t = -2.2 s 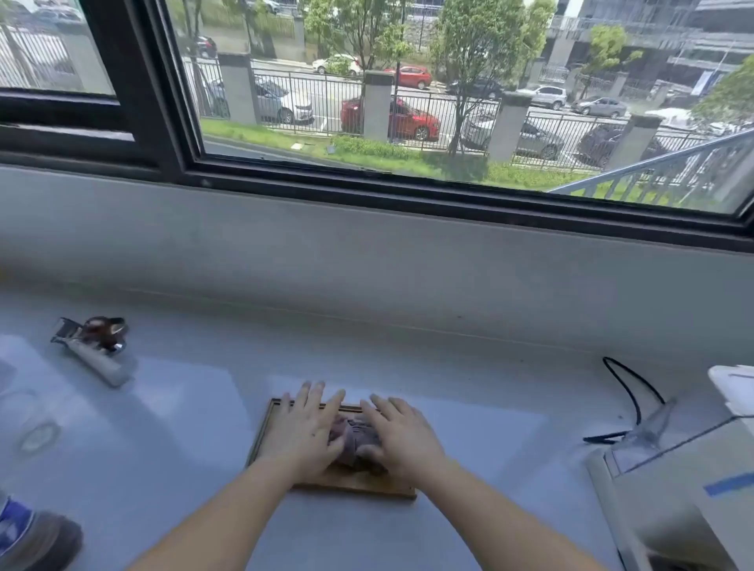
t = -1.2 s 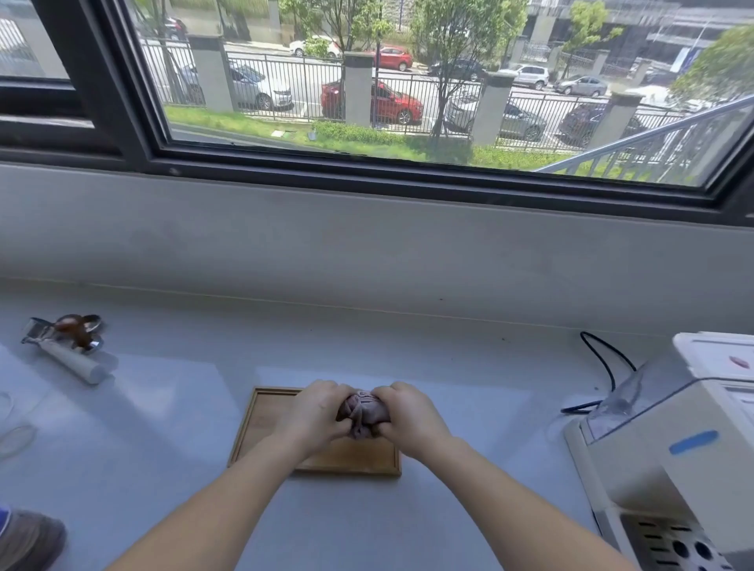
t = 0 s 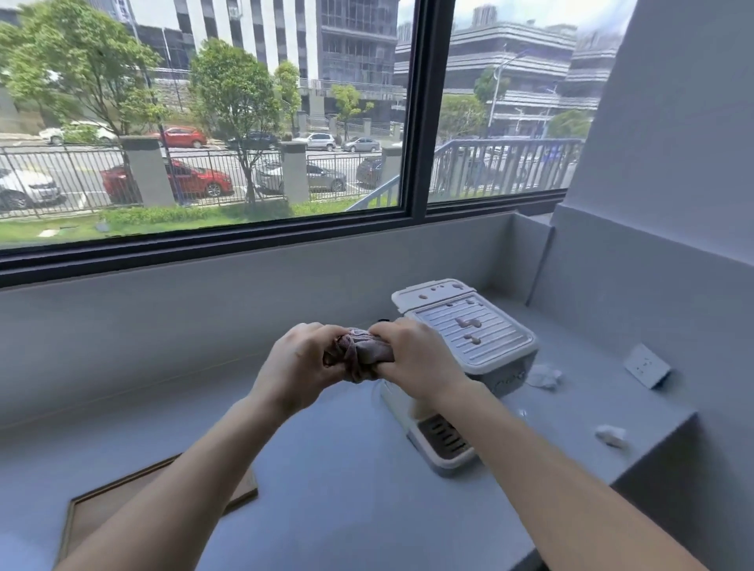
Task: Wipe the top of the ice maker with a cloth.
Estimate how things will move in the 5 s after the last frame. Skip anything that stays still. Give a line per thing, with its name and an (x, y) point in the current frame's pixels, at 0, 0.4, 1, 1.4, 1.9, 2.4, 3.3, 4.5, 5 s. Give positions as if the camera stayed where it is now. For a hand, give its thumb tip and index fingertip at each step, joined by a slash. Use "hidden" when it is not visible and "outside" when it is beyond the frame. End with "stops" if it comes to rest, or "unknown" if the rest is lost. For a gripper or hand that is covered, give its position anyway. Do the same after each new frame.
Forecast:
gray-brown cloth: (358, 353) (464, 332) (497, 332) (491, 319) (483, 307) (474, 313) (473, 312) (484, 309) (467, 295)
left hand: (356, 368)/(356, 340) (458, 346)/(450, 318) (493, 353)/(464, 319) (491, 352)/(452, 319) (486, 357)/(449, 335) (486, 358)/(449, 335) (488, 359)/(447, 327) (497, 341)/(453, 324) (495, 340)/(448, 312)
right hand: (373, 364)/(374, 343) (477, 345)/(473, 321) (510, 335)/(484, 300) (494, 323)/(490, 317) (488, 313)/(486, 311) (487, 323)/(476, 320) (481, 323)/(462, 309) (500, 320)/(491, 323) (477, 307)/(466, 302)

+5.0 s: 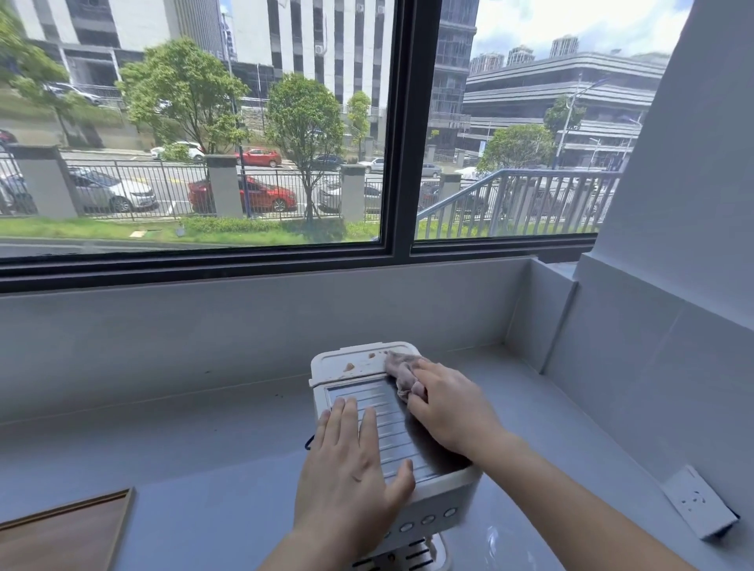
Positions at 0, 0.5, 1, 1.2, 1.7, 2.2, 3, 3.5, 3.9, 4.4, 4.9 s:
gray-brown cloth: (404, 373) (398, 367) (387, 355) (375, 351) (358, 369) (363, 358) (362, 347) (346, 365) (360, 376) (366, 358) (353, 400)
left hand: (406, 456)/(366, 396) (407, 457)/(367, 393) (407, 457)/(368, 393) (405, 458)/(365, 393) (405, 457)/(366, 392) (391, 456)/(362, 403) (411, 379)/(411, 371) (361, 374)/(363, 377) (357, 388)/(366, 374) (362, 365)/(370, 362) (362, 423)/(378, 404)
right hand: (414, 392)/(410, 378) (407, 380)/(406, 381) (394, 364)/(390, 366) (379, 355)/(375, 360) (364, 390)/(354, 381) (369, 374)/(345, 361) (421, 433)/(427, 426) (422, 427)/(418, 429) (421, 429)/(414, 427) (426, 432)/(418, 432) (413, 427)/(417, 430)

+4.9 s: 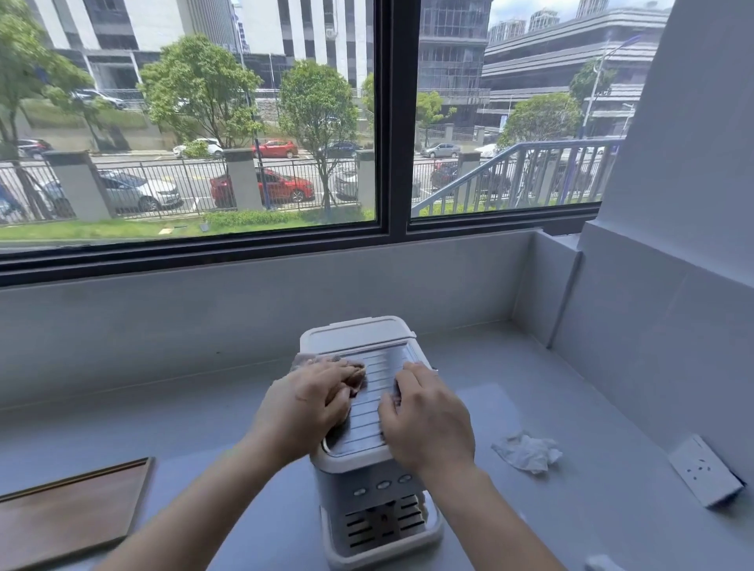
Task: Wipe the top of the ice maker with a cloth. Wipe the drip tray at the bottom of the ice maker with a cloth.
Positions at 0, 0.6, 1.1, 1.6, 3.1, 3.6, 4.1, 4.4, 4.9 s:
gray-brown cloth: (333, 370) (336, 419) (313, 442) (382, 429) outside (426, 517) (398, 526) (380, 530) (366, 526)
left hand: (342, 390)/(359, 373) (349, 450)/(363, 430) (370, 454)/(375, 436) (472, 423)/(461, 425) outside/(343, 558) (355, 565)/(316, 528) stops
right hand: (390, 394)/(398, 398) (390, 392)/(397, 394) (397, 382)/(394, 388) (503, 424)/(486, 411) (477, 558)/(473, 517) (421, 543)/(417, 507) (402, 554)/(395, 540) (360, 567)/(352, 548) (355, 553)/(340, 526)

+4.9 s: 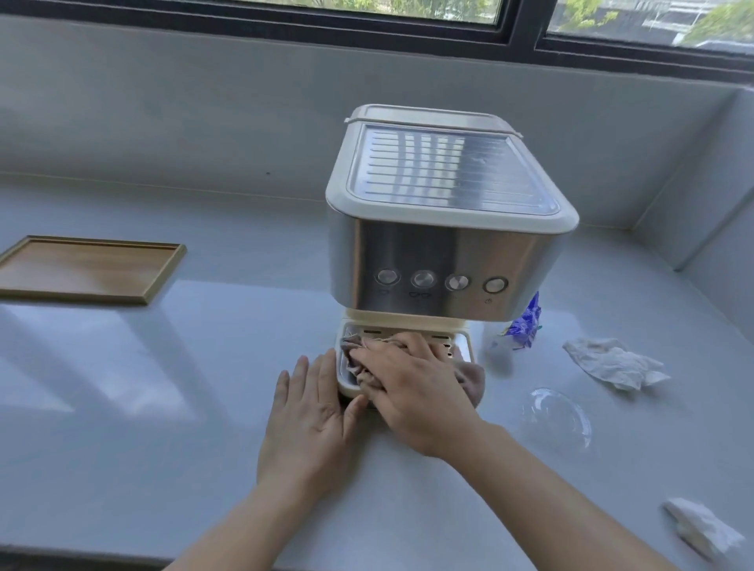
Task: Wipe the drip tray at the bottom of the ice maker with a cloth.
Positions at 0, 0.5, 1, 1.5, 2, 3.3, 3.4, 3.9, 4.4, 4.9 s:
gray-brown cloth: (383, 359) (448, 360) (452, 333) (418, 357) (442, 368) (420, 380) (386, 372) (351, 375) (346, 364) (371, 355)
right hand: (362, 379)/(353, 351) (452, 380)/(445, 368) (448, 337)/(453, 337) (415, 369)/(408, 360) (430, 399)/(434, 362) (443, 390)/(433, 381) (398, 385)/(388, 375) (354, 377)/(351, 364) (352, 373)/(343, 362) (379, 375)/(374, 361)

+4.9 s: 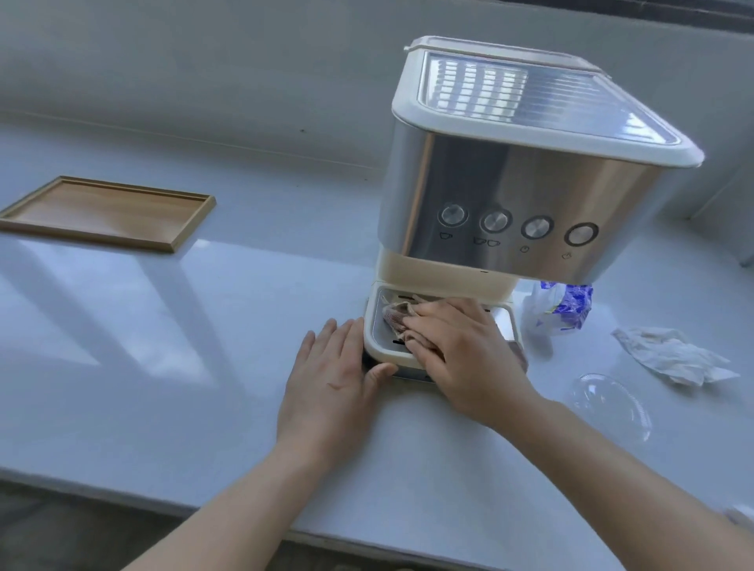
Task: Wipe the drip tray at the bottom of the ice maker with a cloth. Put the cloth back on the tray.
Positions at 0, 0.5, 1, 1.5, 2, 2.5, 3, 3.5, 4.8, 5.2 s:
gray-brown cloth: (406, 320) (416, 311) (411, 306) (440, 312) (448, 315) (452, 317) (481, 335) (431, 342) (512, 464) (522, 516)
left hand: (387, 360)/(363, 321) (387, 360)/(363, 320) (388, 359)/(360, 319) (387, 359)/(363, 320) (386, 360)/(364, 319) (410, 341)/(374, 272) (449, 334)/(456, 313) (392, 358)/(416, 339) (486, 501)/(469, 388) (475, 516)/(503, 455)
right hand: (414, 343)/(408, 327) (423, 327)/(421, 317) (426, 319)/(423, 308) (457, 334)/(445, 312) (429, 342)/(455, 281) (479, 331)/(465, 339) (474, 351)/(483, 328) (472, 352)/(474, 330) (502, 451)/(510, 387) (515, 521)/(483, 454)

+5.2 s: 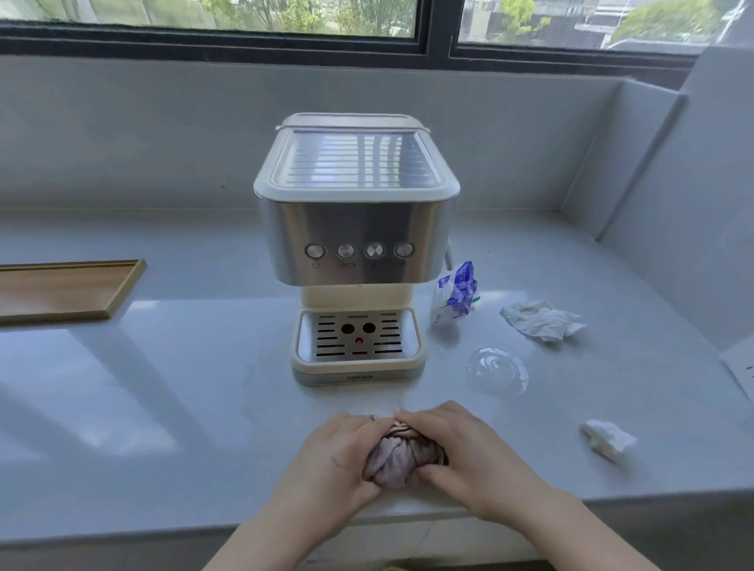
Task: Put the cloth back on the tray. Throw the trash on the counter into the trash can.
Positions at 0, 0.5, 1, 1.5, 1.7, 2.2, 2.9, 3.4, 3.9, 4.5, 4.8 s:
gray-brown cloth: (401, 454) (363, 478) (270, 484) (68, 440) (34, 416) (72, 430) (73, 427) (79, 432) stops
left hand: (389, 474)/(407, 423) (361, 511)/(368, 448) (262, 521)/(276, 464) (55, 477)/(82, 436) (28, 452)/(50, 408) (62, 456)/(86, 413) (67, 457)/(88, 401) (113, 413)/(115, 361) (296, 434)/(290, 369) (503, 472)/(484, 399) (502, 448)/(488, 388)
right hand: (419, 470)/(393, 426) (381, 490)/(378, 462) (297, 494)/(310, 468) (123, 449)/(128, 429) (83, 427)/(86, 408) (110, 434)/(110, 412) (107, 439)/(110, 395) (139, 410)/(162, 354) (325, 442)/(340, 373) (549, 471)/(549, 407) (568, 454)/(570, 404)

